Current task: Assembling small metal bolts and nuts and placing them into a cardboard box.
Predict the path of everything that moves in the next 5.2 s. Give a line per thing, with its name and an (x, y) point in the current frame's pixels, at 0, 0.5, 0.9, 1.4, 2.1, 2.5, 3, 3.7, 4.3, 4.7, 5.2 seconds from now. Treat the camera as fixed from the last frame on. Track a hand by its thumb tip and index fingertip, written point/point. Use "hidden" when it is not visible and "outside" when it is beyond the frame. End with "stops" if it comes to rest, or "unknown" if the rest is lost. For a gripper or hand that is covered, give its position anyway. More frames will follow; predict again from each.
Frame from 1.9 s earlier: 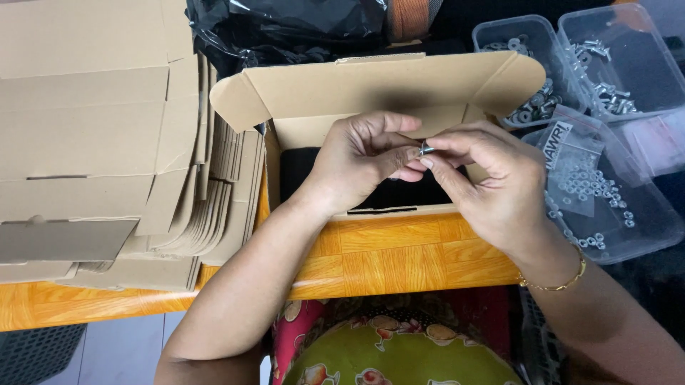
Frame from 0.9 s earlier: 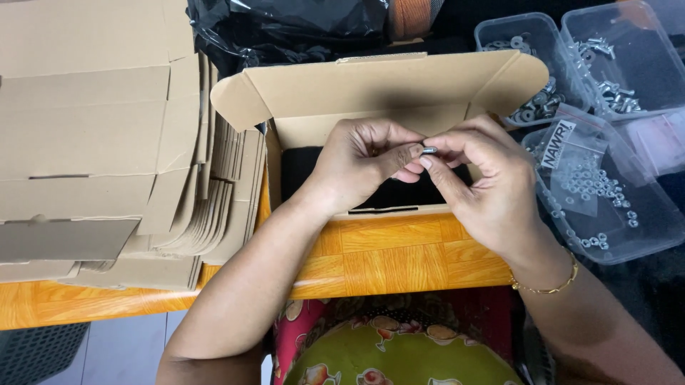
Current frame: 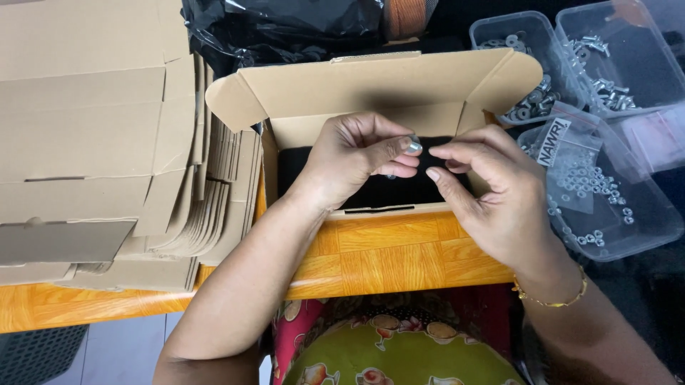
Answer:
small silver bolt with washer: (414, 144) (399, 135) (393, 128) (397, 128) (398, 131) (399, 131) (412, 146) (406, 144) stops
small silver hex nut: hidden hidden hidden hidden hidden hidden (473, 174) (411, 147) stops
left hand: (410, 144)/(413, 140) (394, 133)/(396, 115) (387, 125)/(398, 116) (388, 127)/(401, 118) (393, 127)/(403, 120) (394, 129)/(403, 120) (408, 146)/(416, 136) (401, 139)/(407, 145) (396, 143)/(409, 150) stops
right hand: (433, 166)/(433, 150) (584, 186)/(581, 174) (564, 206)/(572, 186) (604, 168)/(600, 160) (564, 202)/(566, 184) (574, 208)/(575, 194) (469, 174)/(469, 163) (412, 146)/(410, 138) (411, 149)/(411, 140) (411, 150)/(411, 141) (408, 151)/(413, 146)

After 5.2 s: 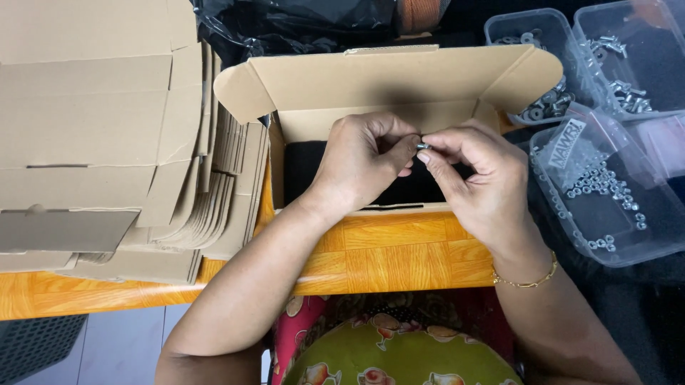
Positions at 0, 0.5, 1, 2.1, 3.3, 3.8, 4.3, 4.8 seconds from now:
small silver bolt with washer: (421, 147) (421, 144) (420, 149) (397, 129) (409, 136) (407, 139) (411, 142) (413, 142)
small silver hex nut: (425, 147) (425, 145) (427, 149) (424, 154) (415, 136) (414, 140) stops
left hand: (413, 140)/(421, 153) (422, 143)/(421, 154) (418, 142)/(421, 155) (389, 123)/(400, 119) (399, 133)/(412, 125) (402, 135)/(414, 127) (412, 136)/(413, 140) (414, 138)/(415, 142)
right hand: (421, 150)/(427, 144) (422, 150)/(432, 146) (426, 153)/(427, 143) (452, 170)/(431, 162) (415, 137)/(415, 124) (421, 134)/(417, 141) (414, 146)/(414, 138) (419, 147)/(417, 137)

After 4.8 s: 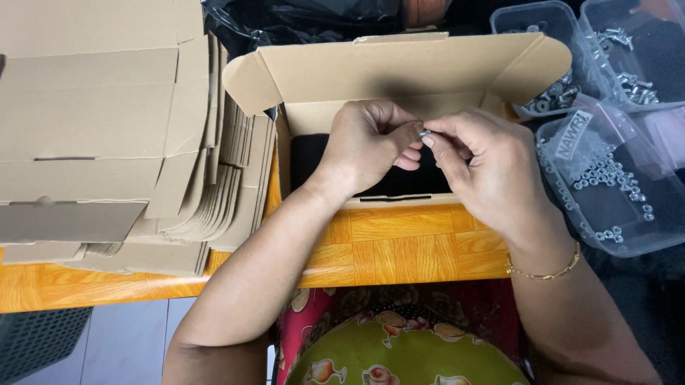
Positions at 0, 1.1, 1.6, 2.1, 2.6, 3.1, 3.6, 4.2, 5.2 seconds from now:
small silver bolt with washer: (423, 133) (418, 123) (414, 121) (412, 120) (416, 126) stops
small silver hex nut: (426, 133) (421, 123) (416, 121) (414, 120) (418, 126) hidden hidden (418, 131) (418, 130)
left hand: (423, 129)/(425, 133) (416, 117)/(417, 122) (413, 115)/(413, 122) (410, 113)/(411, 120) (414, 118)/(413, 125) (417, 123)/(418, 132) stops
right hand: (430, 136)/(429, 127) (427, 129)/(428, 108) (413, 137)/(422, 142) (413, 141)/(427, 132) (422, 134)/(416, 113) (421, 127)/(426, 137) (422, 133)/(428, 141) (423, 135)/(426, 134) (420, 137)/(424, 134)

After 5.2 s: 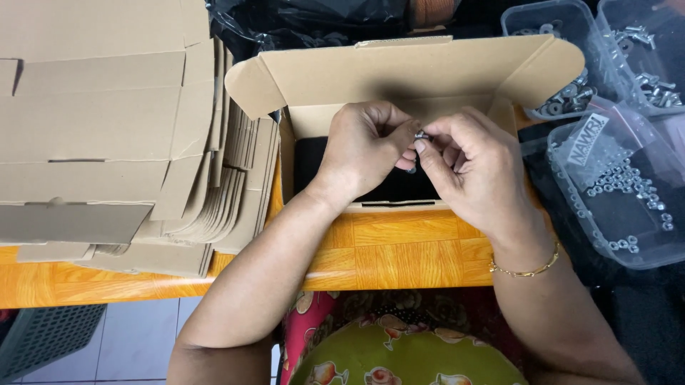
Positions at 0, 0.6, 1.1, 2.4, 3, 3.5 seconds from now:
right hand: (423, 141)/(427, 138) (426, 135)/(440, 153) (428, 143)/(429, 137) (426, 140)/(434, 149) (424, 137)/(429, 132) (424, 138)/(433, 141)

